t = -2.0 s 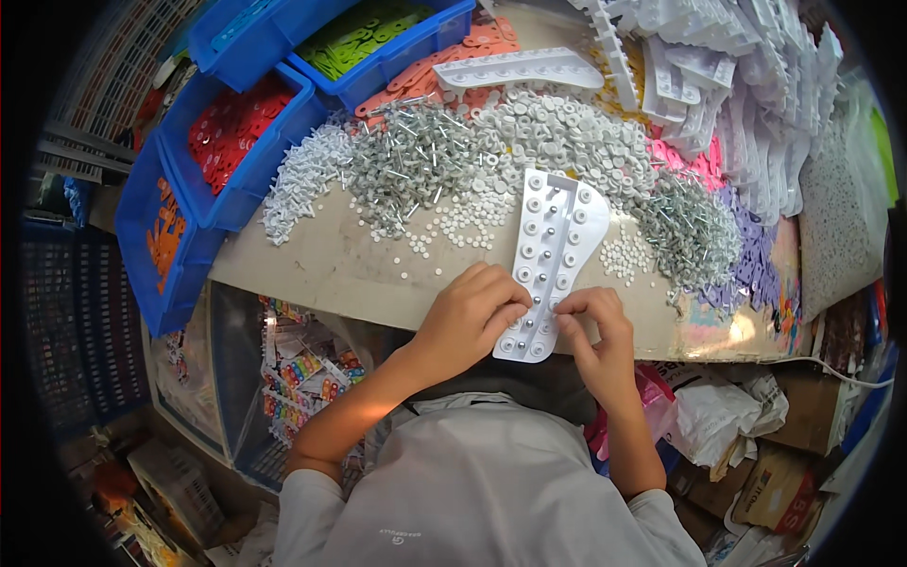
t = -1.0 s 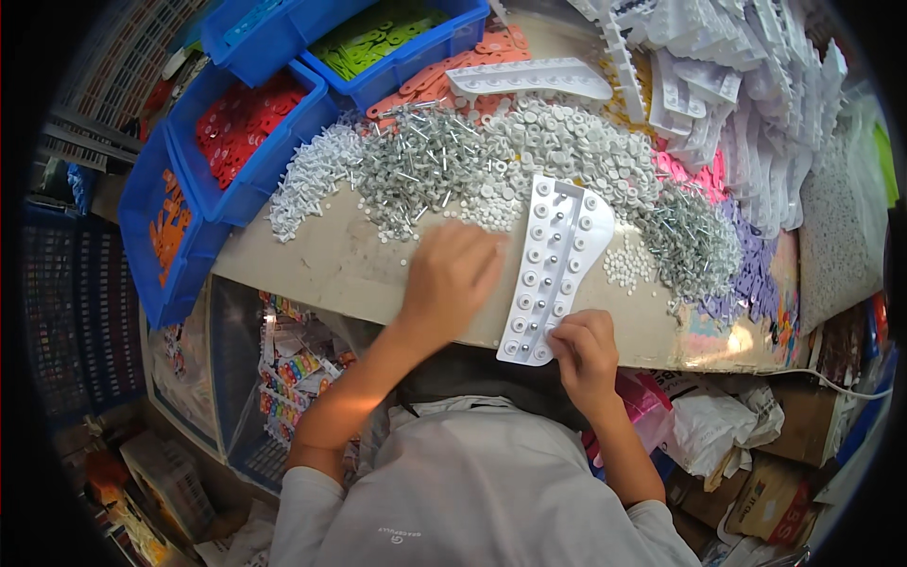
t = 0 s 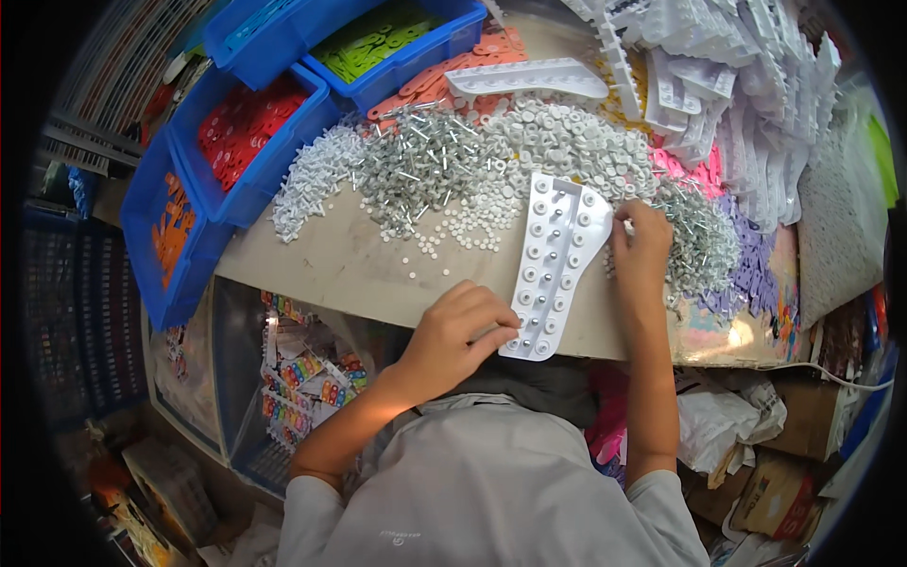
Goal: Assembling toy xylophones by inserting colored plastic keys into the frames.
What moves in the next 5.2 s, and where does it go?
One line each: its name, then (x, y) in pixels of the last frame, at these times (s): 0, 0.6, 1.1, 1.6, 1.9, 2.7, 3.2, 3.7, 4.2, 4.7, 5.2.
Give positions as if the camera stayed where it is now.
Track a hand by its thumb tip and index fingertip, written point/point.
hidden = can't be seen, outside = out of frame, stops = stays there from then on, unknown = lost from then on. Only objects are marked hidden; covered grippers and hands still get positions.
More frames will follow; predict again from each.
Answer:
red xylophone key: hidden hidden hidden hidden hidden (274, 104) (302, 153) (542, 226) (590, 240) (558, 212) (562, 213)
orange xylophone key: hidden hidden hidden hidden hidden hidden hidden hidden (200, 161) (505, 190) (565, 196)
left hand: (508, 332)/(507, 325) (515, 347)/(513, 341) (515, 345)/(516, 335) (456, 281)/(457, 260) (459, 276)/(457, 259) (179, 211)/(178, 199) (188, 224)/(189, 215) (187, 218)/(182, 219) (198, 160)/(208, 157) (488, 190)/(492, 187) (558, 194)/(552, 186)
right hand: (618, 226)/(620, 215) (548, 357)/(552, 350) (550, 349)/(553, 344) (538, 278)/(534, 279) (278, 139)/(276, 126) (283, 103)/(286, 92) (325, 153)/(327, 140) (552, 221)/(555, 213) (600, 240)/(604, 238) (562, 213)/(568, 206) (559, 211)/(595, 172)

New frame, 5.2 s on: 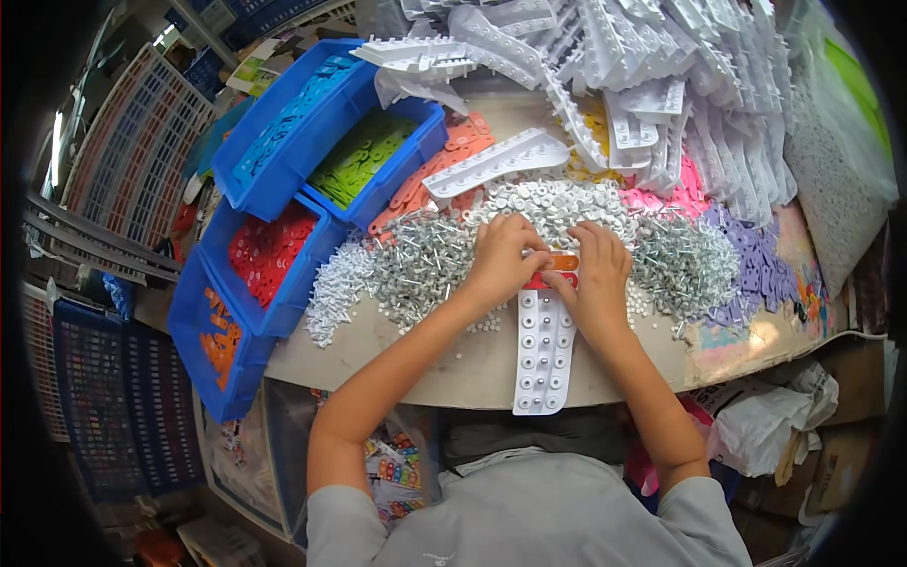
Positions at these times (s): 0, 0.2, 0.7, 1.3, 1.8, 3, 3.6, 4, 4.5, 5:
blue xylophone key: hidden hidden hidden hidden hidden (478, 298) (554, 299) (548, 301) stops
left hand: (548, 262)/(541, 256) (545, 260)/(540, 245) (265, 138)/(257, 123) (290, 149)/(286, 153) (261, 122)/(265, 124) (480, 304)/(481, 296) (546, 300)/(541, 293) (538, 286)/(530, 262) (409, 199)/(399, 205) (415, 205)/(403, 214)
right hand: (552, 277)/(574, 234) (549, 278)/(573, 235) (538, 272)/(546, 244) (387, 162)/(388, 159) (378, 156)/(374, 147) (552, 325)/(561, 319) (556, 319)/(587, 288) (557, 321)/(586, 289) (576, 293)/(584, 276) (608, 193)/(601, 182)

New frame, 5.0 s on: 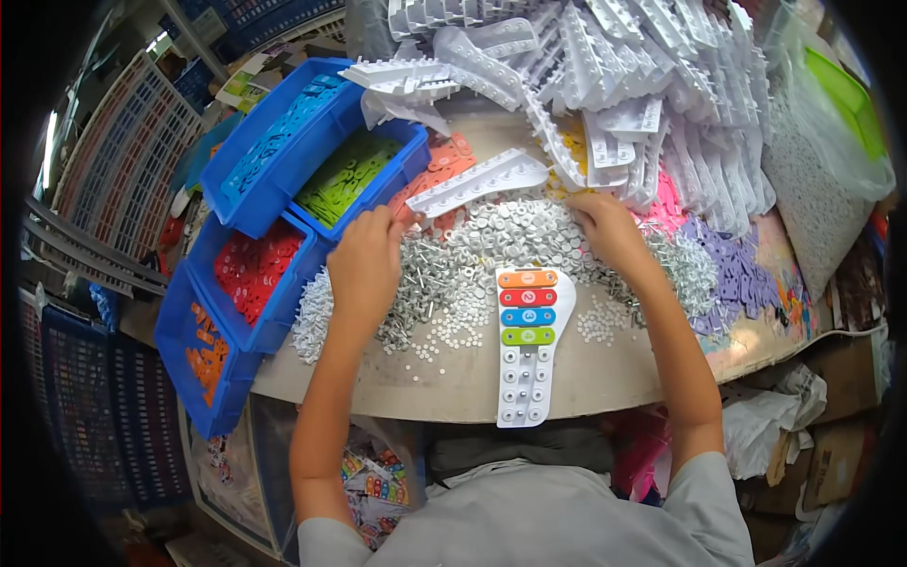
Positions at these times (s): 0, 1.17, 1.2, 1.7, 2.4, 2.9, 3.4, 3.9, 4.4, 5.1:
salmon pink xylophone key: (401, 217) (469, 352) (469, 352) (457, 347) (488, 348) (530, 353) (535, 356) (529, 355) stops
yellow xylophone key: hidden hidden hidden hidden hidden (605, 319) (596, 360) (566, 390) (533, 415) (528, 378)
empty white xylophone frame: (553, 142) (542, 134) (540, 130) (474, 150) stops
left hand: (399, 224)/(387, 232) (461, 359)/(463, 366) (460, 359)/(463, 366) (448, 356)/(456, 358) (478, 355)/(480, 351) (517, 352)/(505, 351) (522, 358)/(510, 352) (522, 369)/(519, 356) (520, 411)/(516, 405) (512, 376)/(497, 364)
right hand: (586, 211)/(580, 200) (569, 178)/(561, 158) (565, 173)/(557, 152) (561, 137)/(556, 135) (562, 160)/(565, 155) (605, 300)/(601, 275) (605, 364)/(604, 358) (576, 397)/(572, 393) (547, 415)/(547, 405) (546, 377)/(555, 370)

